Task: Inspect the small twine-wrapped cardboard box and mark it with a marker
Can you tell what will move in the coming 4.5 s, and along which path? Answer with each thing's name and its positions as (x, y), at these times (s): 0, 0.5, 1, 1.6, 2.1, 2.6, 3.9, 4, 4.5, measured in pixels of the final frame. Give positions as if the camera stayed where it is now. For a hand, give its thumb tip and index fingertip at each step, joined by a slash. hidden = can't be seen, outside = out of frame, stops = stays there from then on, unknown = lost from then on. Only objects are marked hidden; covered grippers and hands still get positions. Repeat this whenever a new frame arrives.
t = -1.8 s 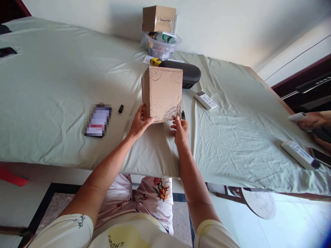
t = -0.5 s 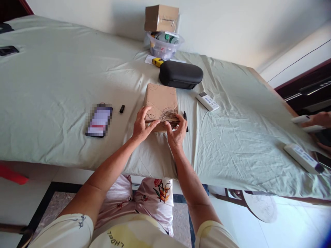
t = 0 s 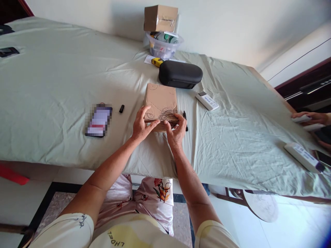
right hand: (164, 121)/(173, 115) (173, 119)/(173, 113) (162, 120)/(173, 113) (164, 122)/(170, 111) (166, 123)/(170, 112) stops

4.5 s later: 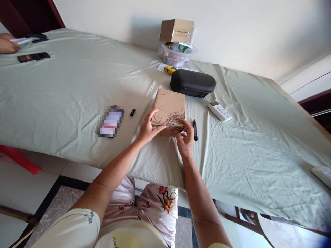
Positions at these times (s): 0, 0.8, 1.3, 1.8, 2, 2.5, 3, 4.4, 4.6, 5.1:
black marker pen: (195, 130) (195, 130) (195, 130) (195, 130) (195, 130) (195, 130) (195, 130) (208, 133) (208, 140) (191, 138)
right hand: (176, 132)/(181, 120) (176, 132)/(181, 120) (175, 131)/(180, 121) (173, 127)/(178, 122) (175, 128)/(179, 121) (175, 129)/(179, 121) (184, 128)/(188, 118) (205, 130)/(201, 126) (201, 135)/(200, 131) (183, 133)/(180, 131)

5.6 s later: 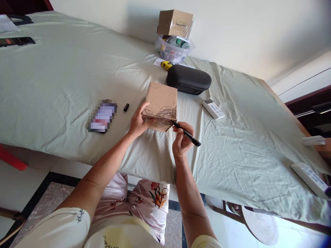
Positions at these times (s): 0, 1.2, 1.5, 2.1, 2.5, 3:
black marker pen: (186, 133) (188, 128) stops
right hand: (180, 129)/(177, 126) (181, 130)/(183, 123) (186, 132)/(190, 124) (190, 125)/(192, 121) (163, 125)/(176, 112) (163, 125)/(176, 113)

